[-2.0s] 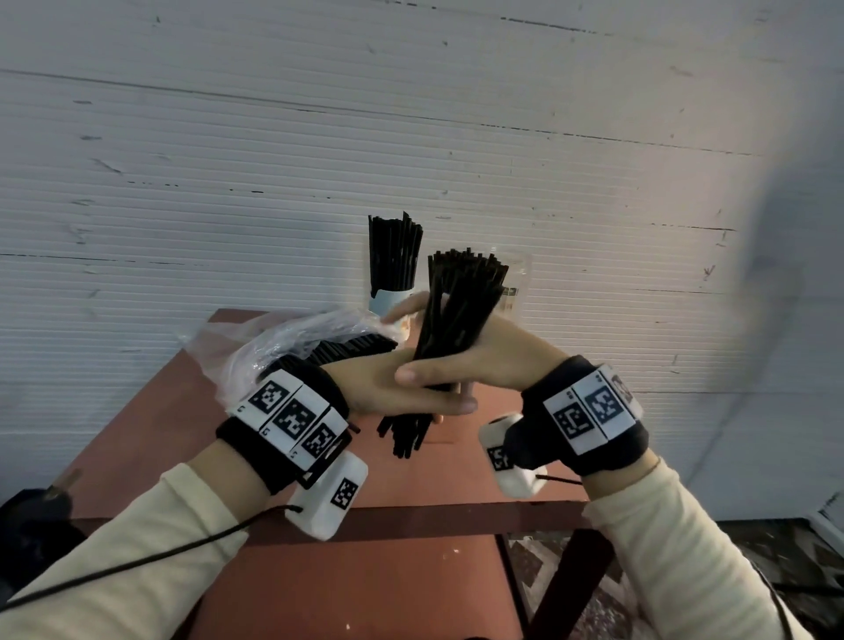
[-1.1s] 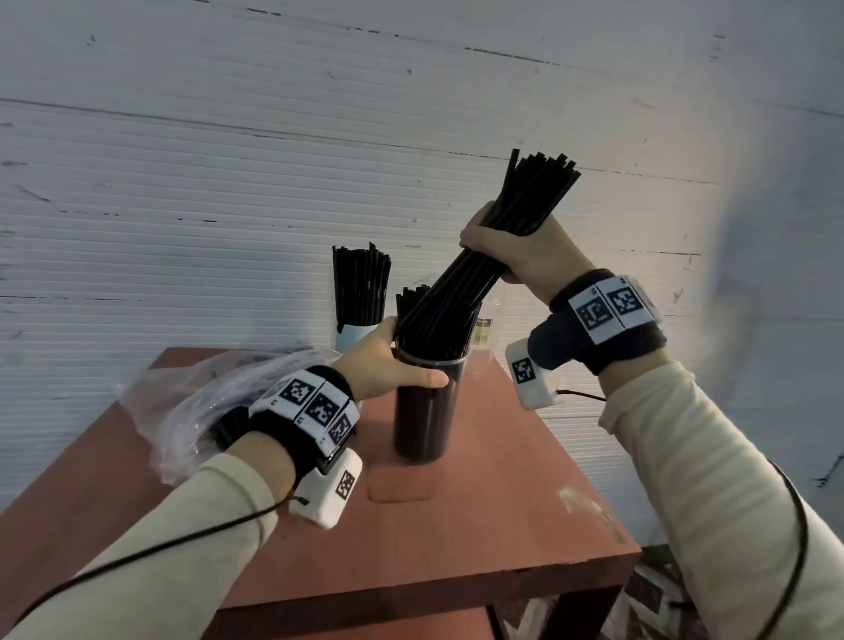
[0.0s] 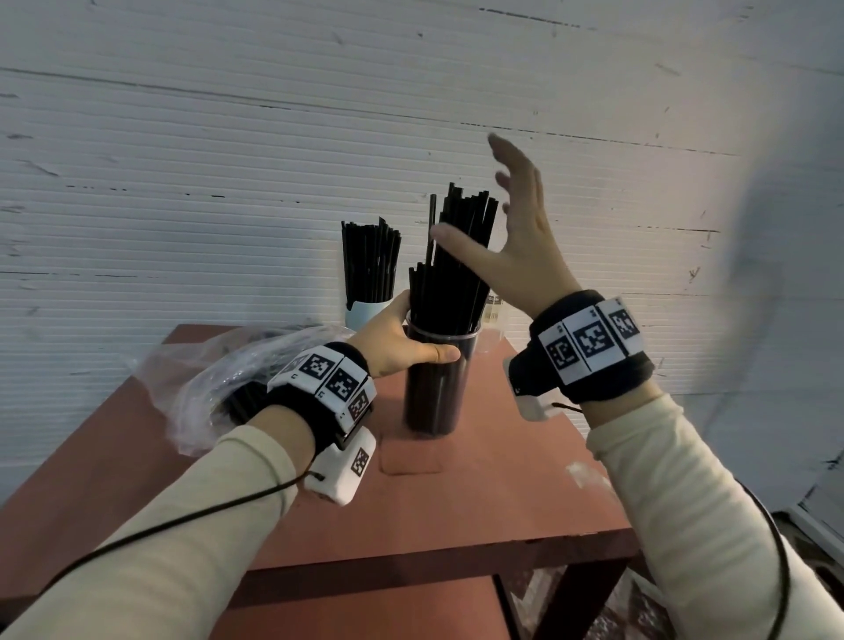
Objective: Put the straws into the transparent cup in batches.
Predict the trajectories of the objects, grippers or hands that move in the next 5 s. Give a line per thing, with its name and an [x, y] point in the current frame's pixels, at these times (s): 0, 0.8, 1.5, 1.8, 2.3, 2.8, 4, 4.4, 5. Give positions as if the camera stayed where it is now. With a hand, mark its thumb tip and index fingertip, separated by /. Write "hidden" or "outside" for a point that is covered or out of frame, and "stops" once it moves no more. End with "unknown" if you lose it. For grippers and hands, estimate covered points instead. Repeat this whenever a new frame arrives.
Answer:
bundle of black straws: [458, 271] [444, 336] [439, 340] [438, 342] [436, 344] [434, 342] [434, 342] [434, 342] hidden
tall transparent cup: [438, 380] [440, 386] [439, 391] [437, 392] [435, 394] [435, 393] [432, 398] [432, 392] [434, 389]
left hand: [456, 352]/[435, 296] [457, 353]/[429, 300] [451, 364]/[435, 312] [454, 362]/[426, 314] [446, 365]/[417, 316] [445, 362]/[413, 311] [459, 363]/[417, 312] [447, 358]/[414, 309] [373, 290]/[353, 254]
right hand: [438, 227]/[487, 154] [458, 279]/[448, 262] [453, 293]/[438, 271] [455, 264]/[443, 218] [430, 278]/[419, 261] [458, 260]/[458, 255] [439, 288]/[424, 248] [442, 289]/[445, 248] [420, 361]/[439, 313]

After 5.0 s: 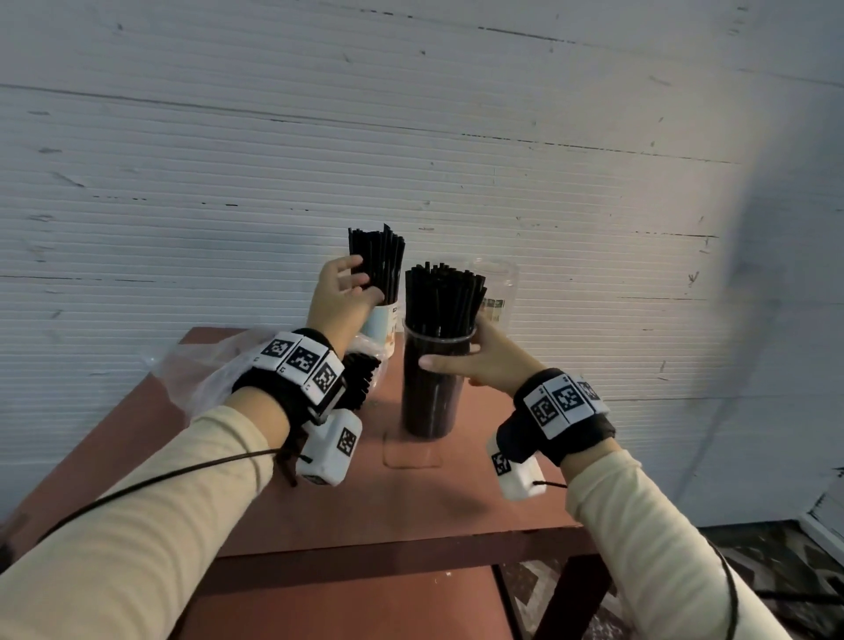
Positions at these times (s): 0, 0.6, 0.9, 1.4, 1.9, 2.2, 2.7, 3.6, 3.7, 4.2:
tall transparent cup: [434, 383] [429, 298] [415, 306] [416, 304] [411, 297] stops
clear plastic jar with label: [493, 301] [493, 301] [493, 301] [493, 301] [483, 305] [482, 310] [429, 353] [417, 356] stops
plastic bag of black straws: [231, 373] [231, 373] [231, 373] [231, 373] [231, 373] [231, 373] [231, 373] [287, 378] [285, 375] [270, 356]
left hand: [378, 293]/[359, 258] [391, 289]/[340, 257] [399, 301]/[373, 283] [399, 298]/[368, 284] [396, 301]/[365, 279] [392, 295]/[365, 273] [318, 313]/[316, 293] [223, 374]/[269, 347] [220, 369]/[265, 336] [218, 335]/[256, 304]
right hand: [422, 359]/[441, 314] [417, 283]/[455, 262] [406, 287]/[441, 272] [410, 280]/[458, 259] [466, 279]/[514, 262] [469, 289]/[519, 262] [417, 329]/[465, 288] [297, 445]/[311, 408] [303, 428]/[302, 403] [254, 372]/[269, 357]

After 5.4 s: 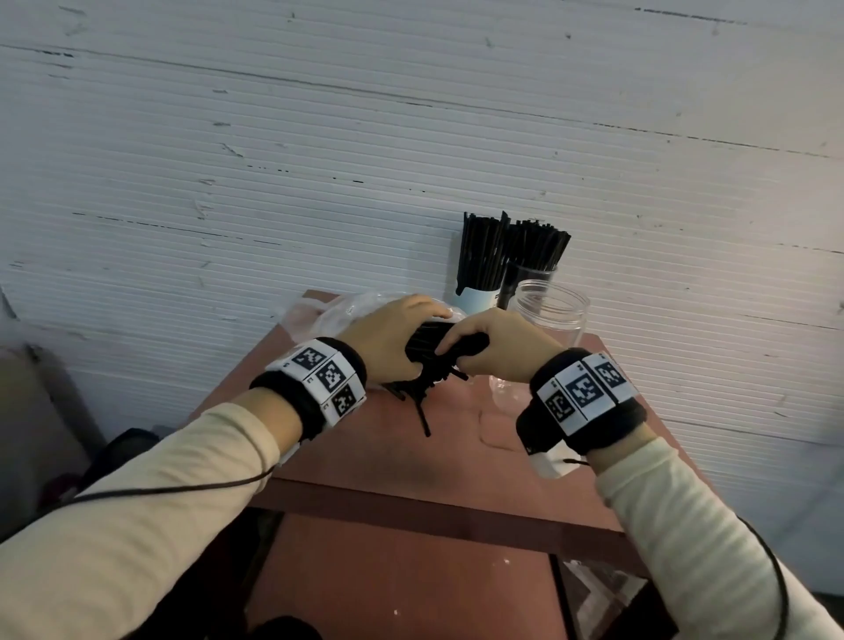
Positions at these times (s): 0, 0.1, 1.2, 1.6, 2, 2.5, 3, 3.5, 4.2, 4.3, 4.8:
clear plastic jar with label: [541, 337] [541, 337] [541, 337] [541, 337] [541, 337] [541, 337] [541, 337] [541, 337] [543, 351] [543, 354] [537, 348]
bundle of black straws: [438, 343] [445, 347] [425, 312] [434, 318] [474, 264] [493, 360] [493, 359] [570, 306] [549, 303] [543, 326] [537, 334]
left hand: [421, 363]/[449, 317] [436, 372]/[463, 323] [434, 327]/[431, 328] [443, 331]/[438, 335] [502, 284]/[478, 305] [526, 388]/[517, 382] [533, 383]/[508, 404] [570, 389]/[565, 338] [560, 345]/[529, 283] [564, 345]/[524, 283] [461, 313]/[475, 284]
right hand: [463, 361]/[435, 353] [464, 367]/[438, 356] [399, 409]/[400, 417] [482, 301]/[482, 305] [512, 201]/[512, 148] [477, 278]/[468, 279] [482, 314]/[517, 245] [532, 303]/[535, 305] [521, 279]/[554, 294] [519, 282]/[560, 298] [492, 290]/[499, 298]

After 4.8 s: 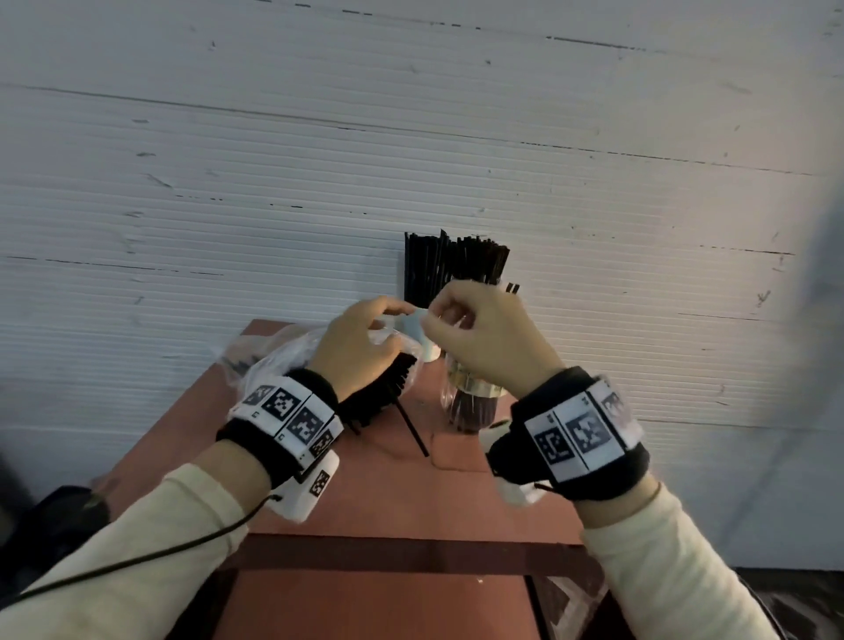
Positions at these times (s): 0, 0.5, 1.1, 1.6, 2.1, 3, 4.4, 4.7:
bundle of black straws: hidden hidden [329, 355] [324, 373] [341, 371] [453, 341] [434, 373] [468, 398]
left hand: [402, 335]/[413, 306] [290, 377]/[325, 357] [283, 328]/[325, 302] [286, 342]/[314, 309] [287, 345]/[315, 312] [470, 370]/[449, 375] [484, 388]/[455, 416] [508, 447]/[486, 455]
right hand: [424, 313]/[432, 320] [394, 431]/[392, 421] [325, 375]/[339, 357] [337, 375]/[323, 372] [348, 384]/[334, 376] [453, 306]/[438, 269] [427, 333]/[461, 257] [437, 388]/[449, 375]

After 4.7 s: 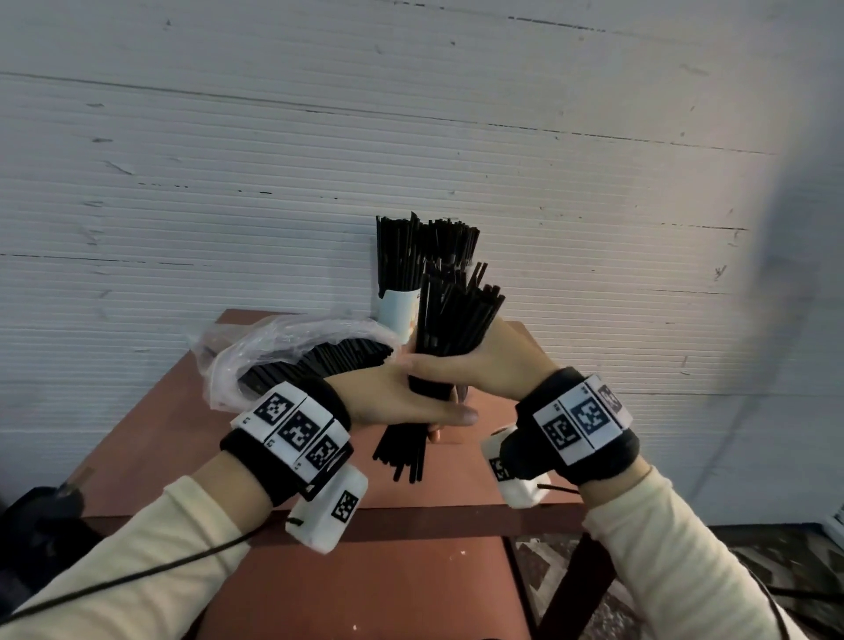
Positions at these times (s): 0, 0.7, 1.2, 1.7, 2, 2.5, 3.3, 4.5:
clear plastic jar with label: [452, 392] [455, 348] [455, 347] [455, 347] [453, 347] [454, 347] [451, 346] [447, 355]
bundle of black straws: [435, 369] [529, 218] [518, 202] [514, 199] [539, 218] [483, 256] [449, 308] hidden
left hand: [475, 414]/[453, 422] [475, 337]/[448, 282] [472, 341]/[451, 287] [472, 339]/[449, 285] [472, 338]/[448, 284] [472, 339]/[448, 284] [454, 340]/[417, 277] [244, 329]/[277, 301]
right hand: [404, 361]/[416, 349] [526, 184]/[538, 194] [518, 169]/[546, 174] [508, 171]/[527, 180] [545, 185]/[561, 198] [465, 233]/[489, 242] [436, 245]/[433, 224] [310, 389]/[288, 375]

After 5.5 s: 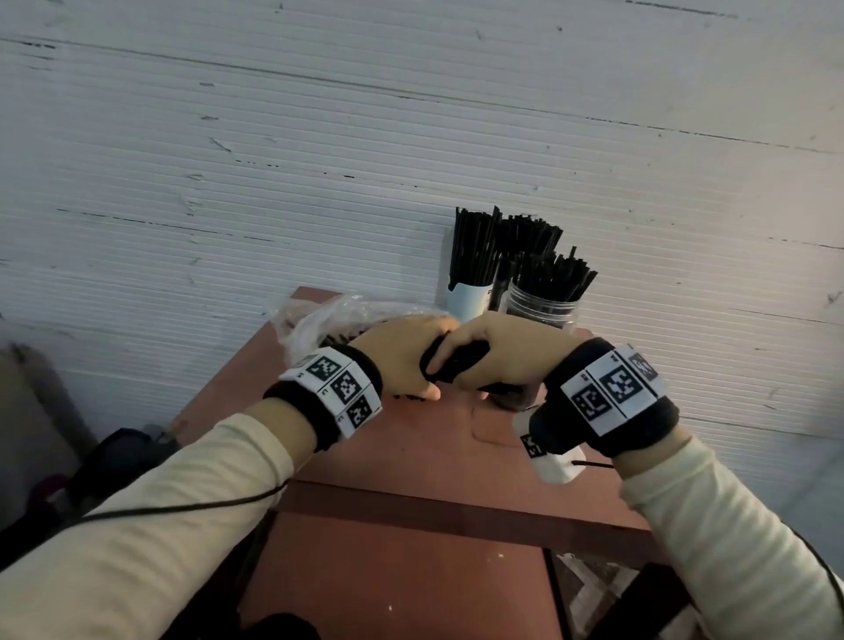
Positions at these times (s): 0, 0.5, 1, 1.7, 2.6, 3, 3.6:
bundle of black straws: [451, 359] [516, 285] [501, 362] [491, 349] [653, 204] [590, 237] [548, 303]
left hand: [443, 391]/[460, 344] [540, 312]/[508, 337] [546, 365]/[544, 356] [535, 360]/[507, 387] [562, 338]/[511, 247] [553, 337]/[525, 271] [552, 338]/[534, 279]
right hand: [461, 380]/[432, 370] [542, 228]/[535, 182] [485, 290]/[481, 267] [486, 303]/[517, 246] [633, 175]/[653, 183] [567, 217]/[582, 225] [546, 220]/[538, 202]

